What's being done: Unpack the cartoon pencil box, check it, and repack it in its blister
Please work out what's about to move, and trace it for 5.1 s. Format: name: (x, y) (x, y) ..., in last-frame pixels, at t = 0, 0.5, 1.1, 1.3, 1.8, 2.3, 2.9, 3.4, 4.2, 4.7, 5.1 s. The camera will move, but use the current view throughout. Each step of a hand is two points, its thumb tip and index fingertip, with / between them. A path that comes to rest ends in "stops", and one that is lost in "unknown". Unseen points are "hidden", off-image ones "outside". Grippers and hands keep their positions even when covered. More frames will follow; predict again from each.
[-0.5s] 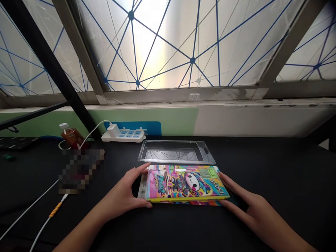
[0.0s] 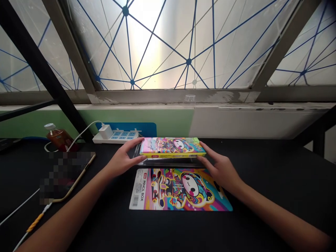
cartoon pencil box: (173, 147) (169, 153) (171, 154) (168, 154) (159, 157) (155, 163) (157, 163) (156, 164) (153, 166) (158, 170) hidden
printed cardboard backing card: (178, 189) (178, 189) (179, 189) (183, 195) (198, 198) (222, 174) (225, 171) (224, 170) (218, 171) (213, 175) (198, 179)
clear plastic blister: (172, 158) (172, 158) (174, 154) (172, 154) (163, 158) (160, 164) (162, 164) (161, 165) (159, 167) (164, 171) (192, 179)
left hand: (146, 155)/(144, 138) (145, 157)/(146, 147) (149, 161)/(155, 152) (146, 157)/(151, 153) (150, 162)/(154, 160) (152, 170)/(158, 157) (152, 175)/(158, 158) (152, 176)/(158, 158) (163, 185)/(166, 163) (132, 141)/(130, 135) (148, 151)/(153, 150)
right hand: (201, 157)/(200, 142) (198, 167)/(190, 155) (187, 194)/(179, 173) (187, 186)/(187, 178) (202, 171)/(207, 177) (213, 156)/(227, 166) (217, 152)/(229, 161) (217, 152)/(225, 161) (212, 150)/(225, 161) (205, 156)/(213, 164) (192, 160)/(194, 158)

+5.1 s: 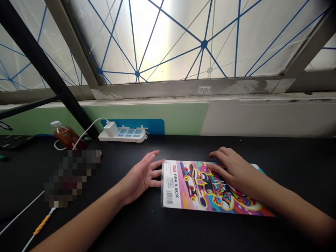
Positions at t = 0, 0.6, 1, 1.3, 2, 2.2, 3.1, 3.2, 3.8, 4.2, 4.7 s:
printed cardboard backing card: (216, 187) (213, 193) (213, 194) (213, 198) (209, 186) (203, 180) (186, 175) (187, 182) (189, 187) (192, 188) (189, 168)
clear plastic blister: (210, 188) hidden hidden hidden hidden hidden (186, 164) (189, 166) (190, 172) (191, 174) (189, 169)
left hand: (157, 153)/(161, 151) (166, 166)/(163, 167) (161, 164)/(157, 170) (160, 170)/(154, 175) (156, 155)/(151, 165) (155, 158)/(150, 168) (160, 176)/(149, 176) (163, 184)/(154, 169) (161, 187)/(161, 152) (160, 189)/(159, 150) (156, 163)/(151, 142)
right hand: (207, 163)/(208, 160) (197, 171)/(199, 165) (208, 165)/(220, 176) (207, 167)/(221, 177) (214, 160)/(222, 169) (218, 163)/(223, 167) (214, 177)/(220, 182) (209, 184)/(215, 194) (202, 191)/(197, 186) (214, 192)/(202, 160) (211, 181)/(203, 154)

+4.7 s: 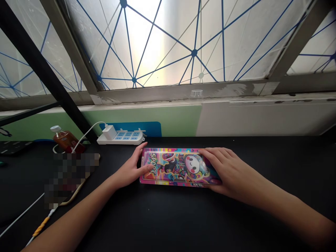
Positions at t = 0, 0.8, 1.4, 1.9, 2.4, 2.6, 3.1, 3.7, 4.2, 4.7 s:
cartoon pencil box: (180, 168) (180, 165) (183, 158) (182, 178) (171, 174) (167, 173) (158, 170) (172, 169) (174, 170) (175, 170)
printed cardboard backing card: (184, 167) (184, 162) (184, 150) (181, 166) (193, 170) (194, 170) (212, 170) (230, 170) (231, 167) (231, 167)
clear plastic blister: (184, 168) (184, 164) (184, 160) (182, 179) (168, 175) (163, 174) (152, 171) (169, 171) (173, 172) (176, 171)
left hand: (153, 163)/(148, 143) (149, 160)/(146, 144) (151, 162)/(147, 154) (158, 181)/(155, 166) (159, 194)/(158, 151) (156, 192)/(156, 150) (155, 193)/(157, 153) (155, 192)/(159, 156) (145, 151)/(144, 144) (164, 188)/(173, 173)
right hand: (205, 179)/(196, 154) (212, 154)/(208, 144) (216, 162)/(213, 149) (212, 172)/(201, 167) (196, 190)/(180, 175) (195, 193)/(180, 174) (203, 190)/(198, 167) (207, 181)/(198, 168) (196, 195)/(185, 162) (193, 188)/(180, 166)

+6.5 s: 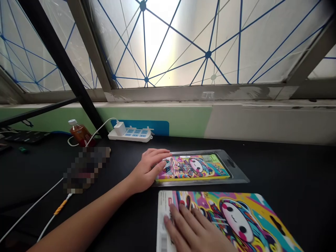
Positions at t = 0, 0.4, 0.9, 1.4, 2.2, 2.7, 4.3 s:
cartoon pencil box: (192, 168) (192, 165) (192, 165) (190, 163) (187, 162) (189, 161) (197, 205)
printed cardboard backing card: hidden (215, 211) (210, 209) (204, 204) stops
clear plastic blister: (198, 168) (197, 166) (197, 166) (195, 164) (192, 163) stops
left hand: (165, 162)/(173, 156) (165, 164)/(169, 154) (165, 162)/(169, 153) (165, 166)/(168, 155) (160, 187)/(167, 154) (161, 186)/(167, 154) (145, 210)/(168, 205)

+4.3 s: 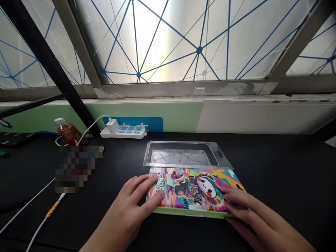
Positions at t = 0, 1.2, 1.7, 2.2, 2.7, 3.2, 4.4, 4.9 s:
cartoon pencil box: (191, 193) (193, 195) (196, 196) (195, 194) (193, 193) (195, 195) (200, 198) (204, 193)
left hand: (142, 202)/(164, 195) (155, 206)/(150, 168) (152, 201)/(153, 179) (161, 212)/(159, 178) (160, 212)/(151, 171) (162, 211)/(155, 163) (162, 221)/(159, 174) (162, 214)/(163, 173)
right hand: (232, 220)/(226, 211) (238, 178)/(220, 178) (233, 210)/(221, 178) (228, 183)/(223, 187) (221, 188)/(213, 176) (186, 179)/(186, 177) (236, 239)/(219, 230) unknown

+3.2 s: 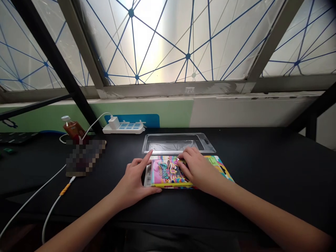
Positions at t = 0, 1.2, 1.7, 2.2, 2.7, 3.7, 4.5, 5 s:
cartoon pencil box: (185, 173) (188, 171) (192, 170) (191, 171) (191, 160) (176, 143) (160, 142) (157, 151)
printed cardboard backing card: (188, 172) (188, 172) (188, 172) (188, 172) (188, 172) (188, 176) (199, 185) (225, 166)
clear plastic blister: (178, 143) (178, 143) (178, 143) (178, 143) (178, 143) (181, 143) (164, 142) (160, 152)
left hand: (158, 187)/(152, 150) (158, 189)/(156, 159) (158, 188)/(159, 156) (153, 190)/(154, 156) (152, 171)/(149, 143) (154, 149)/(156, 141) (152, 151)/(153, 140) (154, 155)/(155, 145)
right hand: (177, 161)/(178, 161) (212, 196)/(198, 187) unknown

